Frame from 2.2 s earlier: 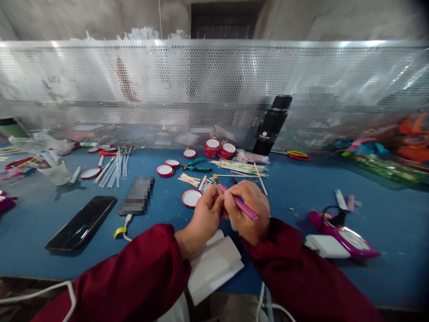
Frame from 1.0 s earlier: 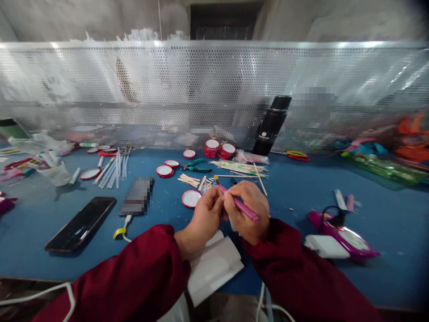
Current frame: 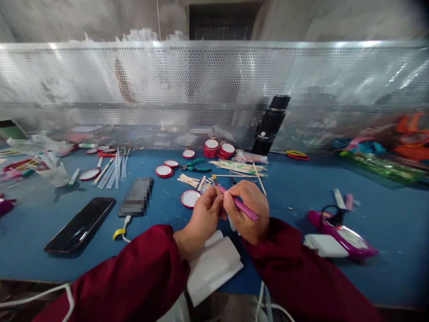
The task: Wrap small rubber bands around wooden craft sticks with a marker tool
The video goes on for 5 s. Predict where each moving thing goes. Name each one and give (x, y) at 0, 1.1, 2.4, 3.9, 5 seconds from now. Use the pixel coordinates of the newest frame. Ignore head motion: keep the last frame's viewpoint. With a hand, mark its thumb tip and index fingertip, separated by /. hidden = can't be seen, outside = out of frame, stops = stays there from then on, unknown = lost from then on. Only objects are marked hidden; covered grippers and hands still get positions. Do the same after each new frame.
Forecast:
pink marker pen: (239, 203) (226, 182) (228, 173) stops
small wooden craft stick: (217, 186) (207, 181) stops
left hand: (229, 190)/(225, 200) (215, 188)/(215, 191) (214, 189)/(215, 189) (213, 193)/(217, 191) (215, 193)/(217, 194)
right hand: (227, 192)/(229, 199) (213, 179)/(220, 184) (212, 173)/(218, 176) (213, 173)/(217, 177) (218, 170)/(217, 181)

